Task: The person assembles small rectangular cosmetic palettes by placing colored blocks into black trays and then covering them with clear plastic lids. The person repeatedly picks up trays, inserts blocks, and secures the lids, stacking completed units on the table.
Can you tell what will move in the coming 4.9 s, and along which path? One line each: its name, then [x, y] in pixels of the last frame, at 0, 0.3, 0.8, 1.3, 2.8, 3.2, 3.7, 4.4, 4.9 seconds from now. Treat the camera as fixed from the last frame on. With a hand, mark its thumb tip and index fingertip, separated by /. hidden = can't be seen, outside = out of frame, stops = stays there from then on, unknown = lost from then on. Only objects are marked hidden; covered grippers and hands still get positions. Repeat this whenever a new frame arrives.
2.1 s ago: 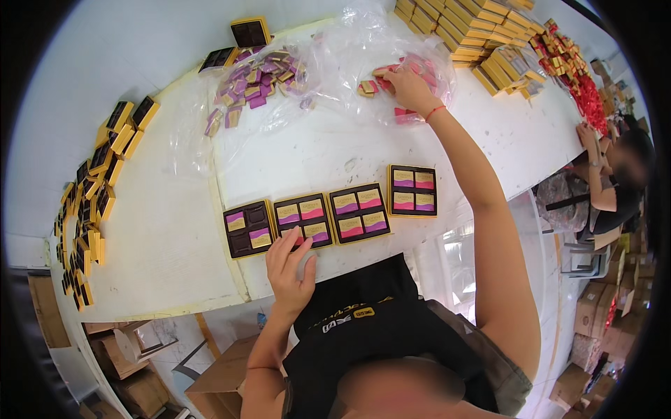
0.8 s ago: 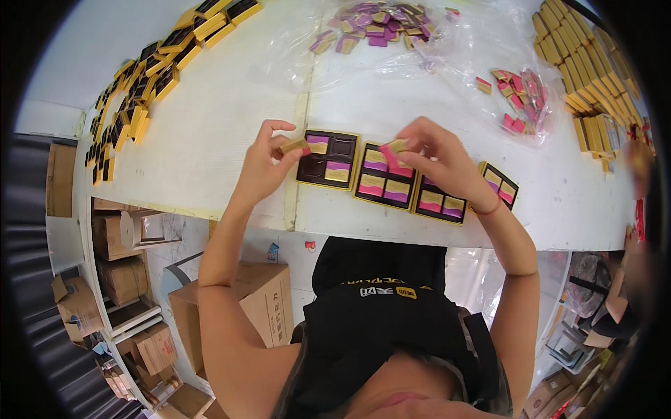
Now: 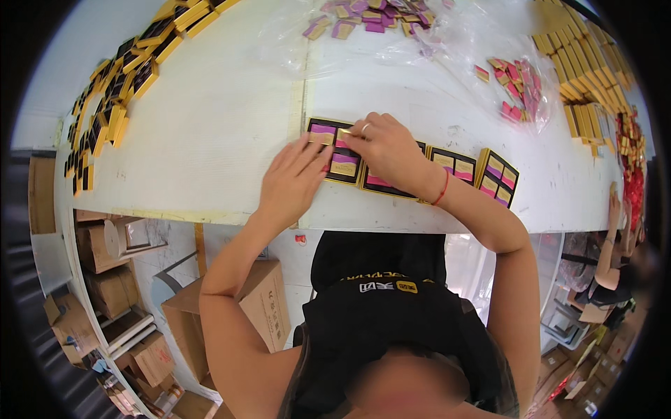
gold tray with black insert: [333, 150] [333, 150] [347, 146] stops
pink and gold block: hidden hidden [325, 131] [336, 151] stops
pink and gold block: [345, 138] [362, 131] stops
clear plastic lid: hidden hidden hidden hidden [524, 278] [427, 251] [422, 258] [451, 304] [509, 181]
clear plastic lid: hidden hidden hidden hidden [522, 277] [420, 229] [412, 226] [372, 194] [381, 191]
clear plastic lid: hidden hidden hidden hidden [518, 280] [415, 236] [404, 241] [378, 221] [393, 231]
clear plastic lid: hidden hidden hidden hidden [521, 275] [417, 220] [412, 217] [363, 158] [381, 171]
clear plastic lid: hidden hidden hidden hidden [520, 276] [414, 222] [410, 219] [358, 163] [378, 175]
left hand: [325, 175]/[332, 150] [325, 182]/[328, 138] [328, 169]/[310, 138] [334, 175]/[315, 147] [471, 280]/[494, 221] [405, 286]/[392, 203] [396, 257]/[380, 198] [359, 218]/[337, 167] [376, 230]/[354, 176]
right hand: [358, 149]/[350, 136] [357, 191]/[352, 151] [475, 287]/[471, 289] [448, 235]/[453, 246] [540, 276]/[538, 254] [450, 218]/[426, 208] [459, 239]/[434, 231] [470, 329]/[442, 271] [498, 210]/[503, 159]

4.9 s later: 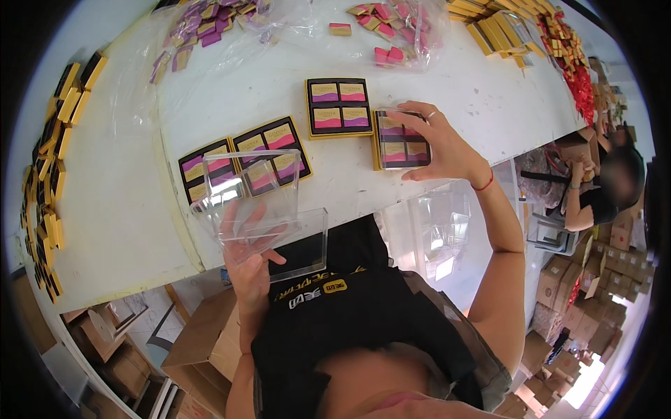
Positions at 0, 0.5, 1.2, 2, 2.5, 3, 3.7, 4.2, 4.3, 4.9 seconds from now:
gold tray with black insert: [402, 139] [393, 140] [381, 149] stops
clear plastic lid: [404, 138] [395, 139] [382, 148] stops
clear plastic lid: [252, 215] [254, 213] [283, 205] [332, 98] [337, 100] [327, 103] stops
clear plastic lid: [285, 245] [300, 242] [304, 242] [291, 253] [284, 253] [275, 225] [253, 163] [260, 144] [257, 149] [252, 168]
clear plastic lid: [250, 191] [267, 187] [280, 196] [273, 208] [264, 211] [216, 208] [190, 218] [185, 221] stops
clear plastic lid: [247, 197] [261, 197] [281, 200] [274, 209] [265, 213] [218, 211] [191, 221] [187, 223] stops
left hand: [259, 256]/[233, 204] [269, 252]/[242, 196] [293, 248]/[265, 188] [278, 250]/[262, 192] [273, 250]/[253, 195] [204, 230]/[209, 197] [180, 245]/[184, 214] [179, 247]/[181, 217] [177, 247]/[178, 217] unknown
right hand: [408, 172]/[390, 115] [392, 177]/[381, 114] [383, 188]/[381, 102] [340, 131]/[329, 104] [341, 138]/[318, 87] [315, 217]/[298, 174] [290, 148]/[265, 114] [312, 156]/[251, 119] [310, 154]/[246, 121] [297, 186]/[246, 142]

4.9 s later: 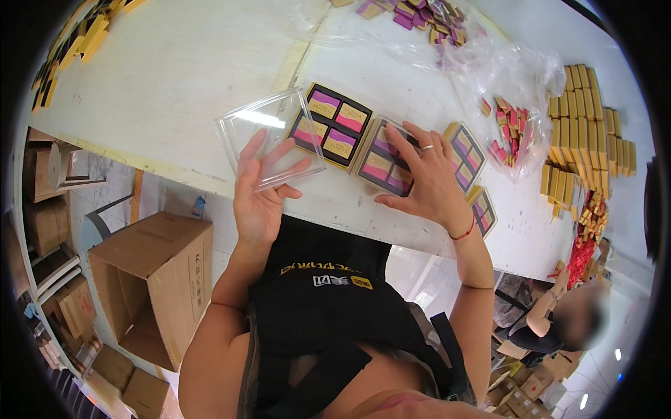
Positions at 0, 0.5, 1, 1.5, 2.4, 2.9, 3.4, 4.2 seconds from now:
gold tray with black insert: [331, 126] [331, 126] [331, 126] [331, 126] [331, 126] [331, 126] [331, 126] [315, 123]
pink and gold block: [351, 118] [351, 118] [351, 118] [351, 118] hidden hidden hidden [334, 117]
clear plastic lid: [270, 139] [270, 139] [271, 139] [274, 141] [329, 144] [360, 127] [324, 130] [316, 123]
clear plastic lid: [269, 142] [270, 142] [271, 143] [274, 144] [298, 163] [227, 147] [232, 150] hidden
right hand: [388, 192]/[389, 129] [390, 193]/[395, 139] [382, 196]/[384, 146] [372, 197]/[379, 142] [326, 202]/[318, 106] [349, 101]/[334, 78] [340, 107]/[319, 92] [427, 311]/[432, 314]

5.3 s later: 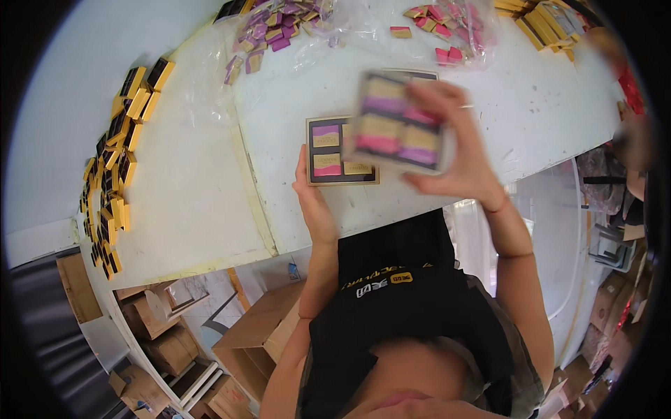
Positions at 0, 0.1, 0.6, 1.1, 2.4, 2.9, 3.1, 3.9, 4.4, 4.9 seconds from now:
gold tray with black insert: [411, 96] [411, 96] [417, 94] [317, 161] [519, 15] hidden hidden hidden hidden hidden
gold tray with black insert: [399, 122] [343, 153] [341, 156] hidden hidden hidden hidden hidden hidden hidden
clear plastic lid: [399, 122] [343, 153] [341, 156] hidden hidden hidden hidden hidden hidden hidden
clear plastic lid: [411, 95] [411, 95] [417, 94] [316, 161] [519, 14] hidden hidden hidden hidden hidden
gold tray with black insert: hidden hidden hidden hidden hidden hidden hidden [113, 217] [218, 195] [348, 166]
gold tray with black insert: hidden hidden hidden hidden hidden hidden hidden hidden [139, 202] [208, 171]
left hand: [295, 181]/[297, 150] [288, 187]/[303, 155] [302, 186]/[311, 165] [252, 185]/[289, 150] [521, 15]/[500, 21] [243, 133]/[229, 116] [158, 205]/[142, 212] [137, 208]/[129, 220] [260, 207]/[222, 183] [224, 185]/[202, 179]
right hand: [408, 177]/[411, 89] [369, 192]/[348, 121] [424, 127]/[408, 73] [347, 227]/[338, 117] [538, 26]/[542, 32] [508, 114]/[516, 97] [426, 165]/[431, 133] [363, 198]/[351, 169] [326, 207]/[305, 154] [382, 190]/[359, 143]

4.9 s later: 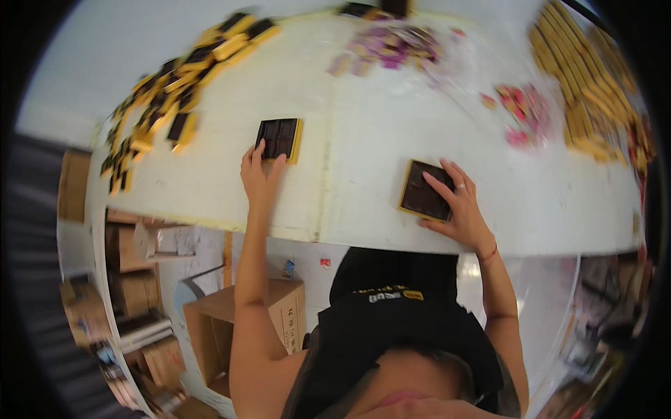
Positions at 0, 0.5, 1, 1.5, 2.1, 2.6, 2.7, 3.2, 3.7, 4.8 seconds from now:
gold tray with black insert: [427, 190] [463, 193] [495, 205] [474, 204] [502, 186] stops
gold tray with black insert: [279, 139] [412, 186] [404, 189] [404, 189] [404, 189] [431, 188] [431, 182] [450, 173] stops
gold tray with black insert: [182, 128] [182, 128] [176, 134] [198, 137] [336, 166] [369, 183] [386, 189] [402, 182] stops
gold tray with black insert: hidden hidden hidden hidden [279, 122] [279, 122] [279, 122] [279, 139] [326, 198] [344, 187]
left hand: [284, 159]/[264, 144] [389, 192]/[403, 167] [187, 142]/[158, 140] [191, 133]/[194, 130] [332, 177]/[326, 159] [358, 200]/[368, 174] [380, 208]/[383, 174] [269, 170]/[265, 163] [304, 227]/[296, 198] [361, 76]/[356, 64]
right hand: [427, 223]/[429, 176] [454, 225]/[457, 190] [495, 237]/[516, 195] [479, 241]/[487, 189] [423, 230]/[425, 171] [447, 221]/[432, 190] [442, 216]/[430, 184] [445, 220]/[442, 184] [453, 219]/[447, 186] [398, 71]/[396, 69]

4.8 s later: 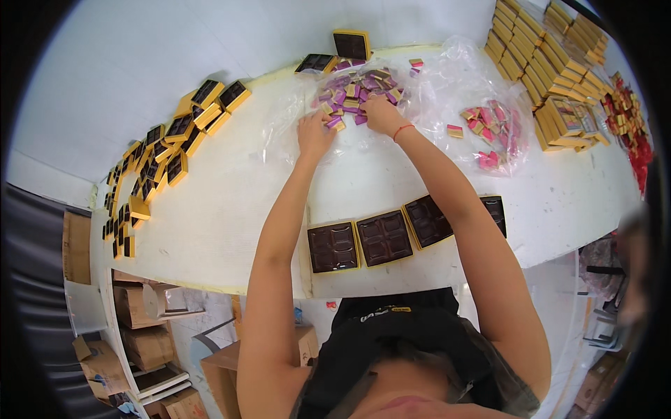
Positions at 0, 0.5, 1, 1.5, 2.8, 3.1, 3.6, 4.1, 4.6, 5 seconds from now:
purple and gold block: [333, 123] [311, 213] [311, 237] [315, 238] [312, 243] [312, 243] hidden hidden hidden hidden
purple and gold block: [364, 109] [346, 174] [332, 249] [333, 255] [337, 258] [337, 258] [337, 258] [337, 258] [337, 258] hidden
purple and gold block: [361, 119] [361, 119] [361, 119] [361, 119] [348, 178] [350, 209] [358, 218] [361, 224] stops
purple and gold block: hidden hidden hidden hidden [392, 105] [386, 113] [389, 186] [386, 244] [385, 240] [385, 236]
left hand: [334, 129]/[328, 118] [308, 206]/[304, 199] [310, 234]/[305, 234] [318, 245]/[314, 228] [340, 179]/[347, 167] [345, 211]/[347, 196] [351, 220]/[352, 213] [354, 224]/[350, 222] [355, 231]/[356, 216] [365, 249]/[357, 218]
right hand: [369, 116]/[366, 114] [354, 165]/[358, 166] [343, 247]/[334, 239] [354, 262]/[342, 255] [391, 110]/[391, 103] [390, 121]/[388, 112] [394, 192]/[382, 182] [398, 256]/[386, 251] [399, 245]/[390, 238] [397, 240]/[389, 233]

